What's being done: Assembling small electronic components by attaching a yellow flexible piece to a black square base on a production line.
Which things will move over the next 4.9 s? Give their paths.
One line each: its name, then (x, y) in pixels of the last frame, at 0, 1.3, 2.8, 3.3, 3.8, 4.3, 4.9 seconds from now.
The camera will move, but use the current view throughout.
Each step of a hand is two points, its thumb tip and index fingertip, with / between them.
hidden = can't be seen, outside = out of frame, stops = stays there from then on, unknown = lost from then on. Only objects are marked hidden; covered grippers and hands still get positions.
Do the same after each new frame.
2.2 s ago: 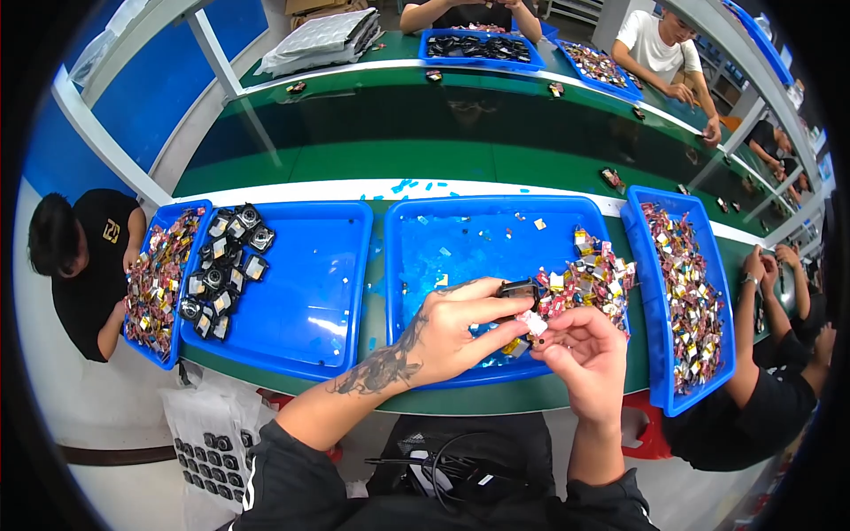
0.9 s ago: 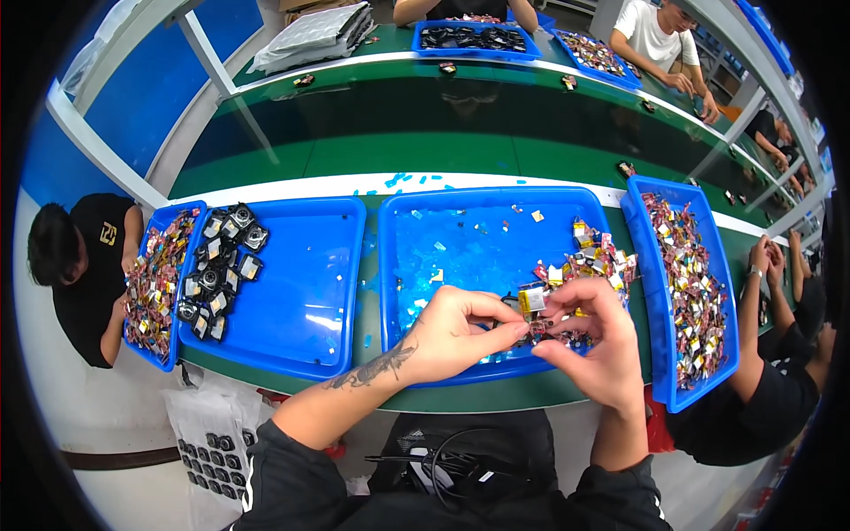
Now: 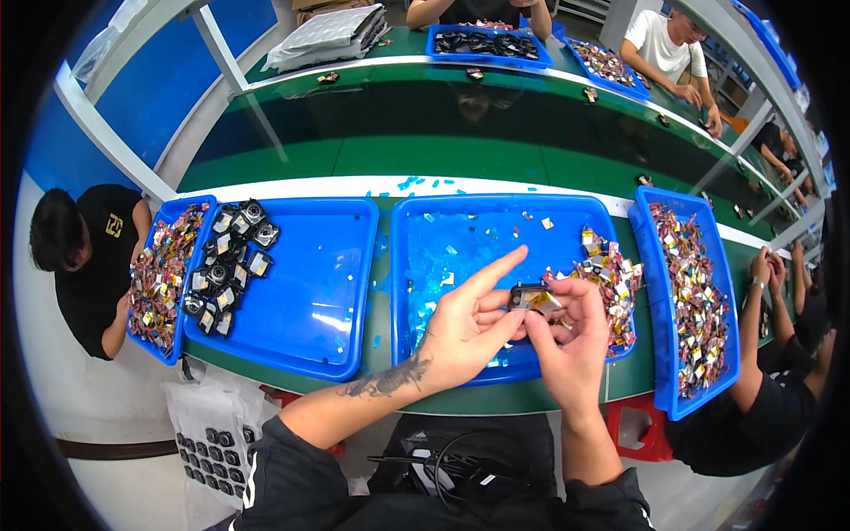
black square base with wired circuit board: (535, 300) (634, 179) stops
black square base: hidden hidden (504, 270) (506, 281) (506, 287) (509, 285) (498, 276)
red circuit board with yellow piece: hidden hidden (563, 302) (543, 320) (542, 313) (538, 319) (529, 303)
left hand: (521, 314)/(528, 260) (277, 248)/(261, 226) (537, 312)/(533, 291) (526, 318)/(531, 311) (527, 329)/(528, 313) (524, 332)/(524, 310) (516, 309)/(522, 302)
right hand: (527, 314)/(551, 285) (613, 131)/(611, 126) (580, 284)/(571, 285) (551, 322)/(554, 309) (542, 306)/(547, 304) (543, 309)/(549, 306) (536, 302)/(533, 286)

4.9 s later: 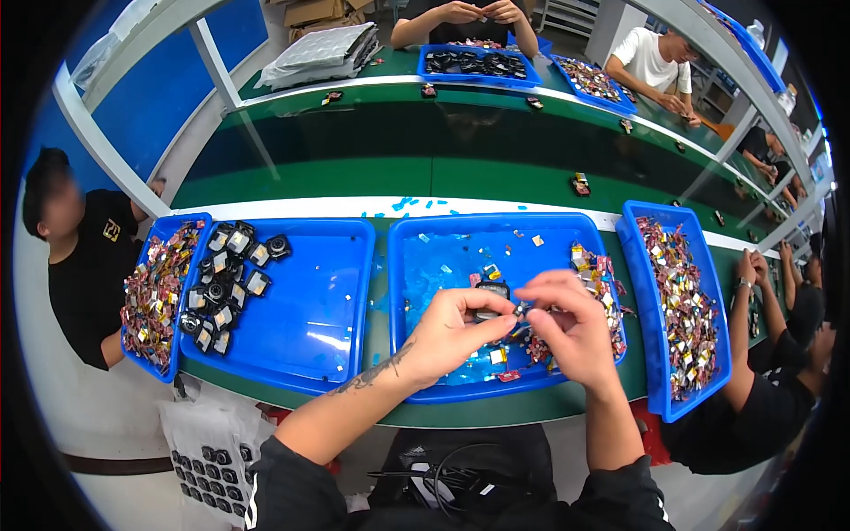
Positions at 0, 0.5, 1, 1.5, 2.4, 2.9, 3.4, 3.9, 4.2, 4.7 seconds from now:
black square base: (493, 291) (514, 306) (563, 314) (543, 312) (535, 298) (534, 306) (512, 299) (531, 330) (522, 336) (527, 312)
red circuit board with yellow piece: (523, 316) (556, 345) (568, 341) (552, 346) (541, 326) (532, 336) (517, 337) (544, 349) (536, 342) (537, 327)
left hand: (511, 321)/(516, 315) (489, 315)/(510, 271) (514, 342)/(528, 299) (506, 316)/(520, 296) (508, 327)/(524, 292) (506, 317)/(521, 283) (499, 321)/(523, 290) (519, 356)/(530, 346) (513, 359)/(519, 355) (518, 346)/(530, 311)
right hand: (531, 315)/(527, 299) (525, 347)/(530, 334) (526, 325)/(532, 316) (538, 335)/(537, 323) (528, 320)/(532, 314) (531, 320)/(552, 317) (535, 341)/(540, 329) (549, 348)/(554, 337) (533, 345)/(548, 325) (533, 335)/(556, 321)

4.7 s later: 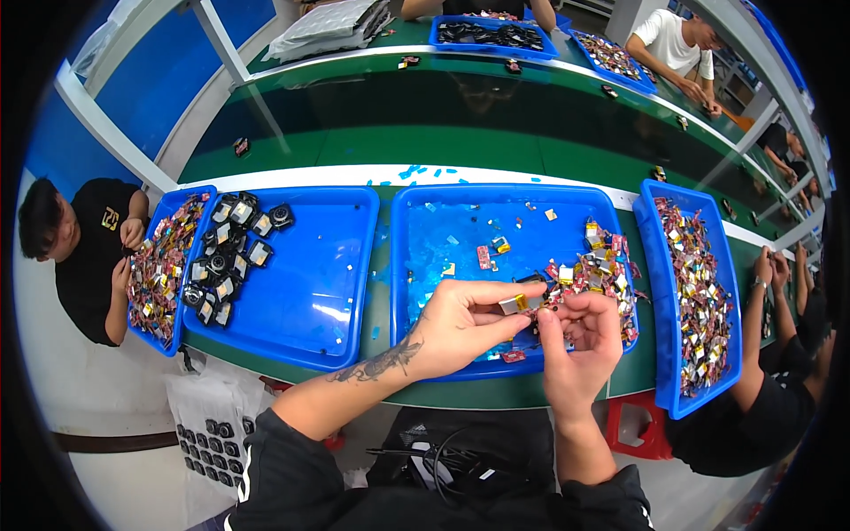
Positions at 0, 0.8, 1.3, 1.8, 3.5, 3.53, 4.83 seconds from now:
black square base: (530, 285) (501, 194) (572, 145) stops
red circuit board with yellow piece: (542, 304) (500, 202) (578, 152) stops
black square base: hidden hidden hidden (271, 239) (495, 270) (498, 272) (516, 273)
red circuit board with yellow piece: (485, 256) (485, 256) (485, 256) (499, 252) (506, 299) stops
left hand: (523, 324)/(538, 287) (420, 253)/(417, 213) (266, 255)/(268, 223) (272, 249)/(270, 239) (501, 284)/(515, 287) (501, 285)/(516, 289) (497, 300)/(513, 262)
right hand: (540, 313)/(565, 299) (543, 188)/(549, 159) (565, 139)/(572, 130) (504, 242)/(511, 240) (527, 288)/(520, 265) (522, 291)/(516, 268) (517, 294)/(523, 285)

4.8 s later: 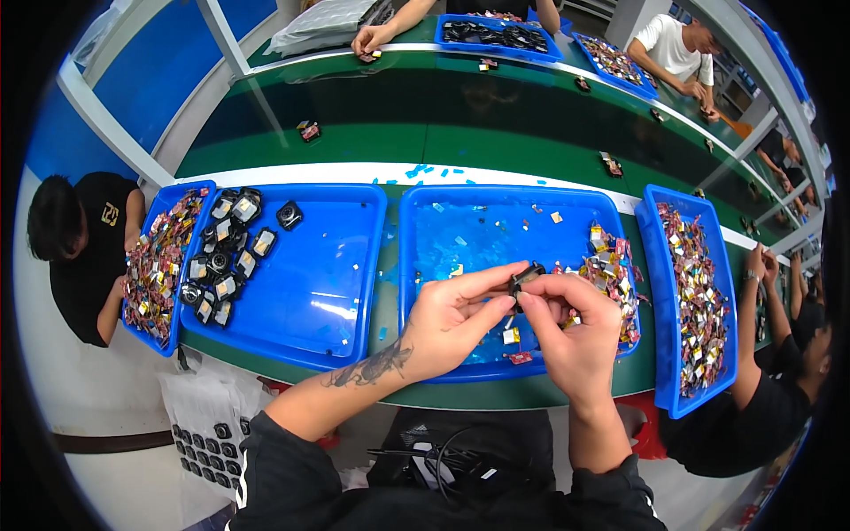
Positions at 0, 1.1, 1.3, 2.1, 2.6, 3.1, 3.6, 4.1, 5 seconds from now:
black square base: (526, 277) (521, 297) (520, 299) (524, 293) (534, 296) (536, 134) (565, 159) stops
red circuit board with yellow piece: (522, 307) (535, 314) (534, 317) (533, 312) (545, 313) (542, 142) (569, 163) stops
black square base: hidden hidden hidden hidden hidden hidden hidden (476, 201) (496, 278)
red circuit board with yellow piece: (519, 357) (519, 357) (519, 357) (519, 357) (519, 357) (519, 357) (519, 357) (518, 357) (536, 323)
left hand: (505, 303)/(521, 266) (511, 315)/(527, 300) (506, 317)/(522, 303) (513, 325)/(524, 291) (509, 318)/(531, 292) (323, 224)/(320, 204) (282, 199)/(275, 205) (459, 180)/(482, 194) (518, 325)/(531, 308)
right hand: (525, 297)/(532, 289) (535, 325)/(541, 311) (535, 323)/(538, 312) (537, 318)/(559, 285) (524, 314)/(546, 283) (544, 146)/(555, 131) (574, 136)/(577, 129) (518, 367)/(522, 350) (543, 286)/(533, 280)

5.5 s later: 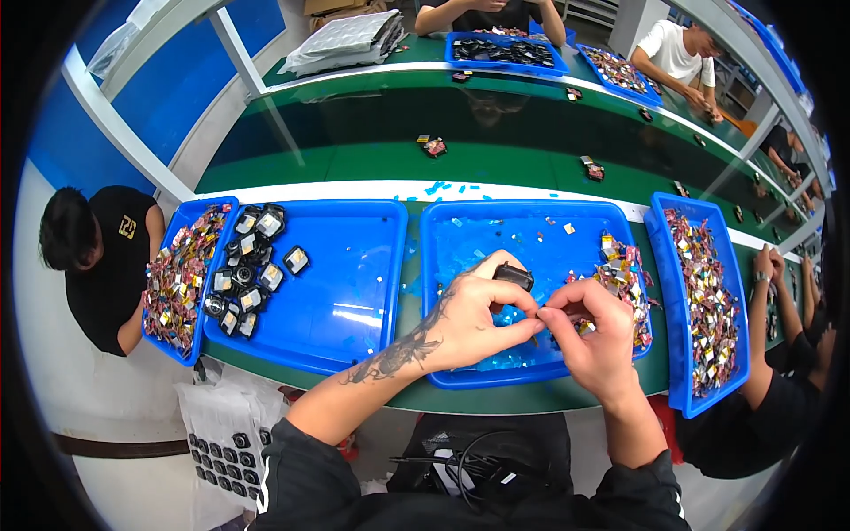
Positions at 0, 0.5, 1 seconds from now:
red circuit board with yellow piece: (545, 316) (543, 301) (532, 295)
left hand: (535, 329)/(531, 315) (532, 319)/(532, 310) (531, 302)/(533, 300)

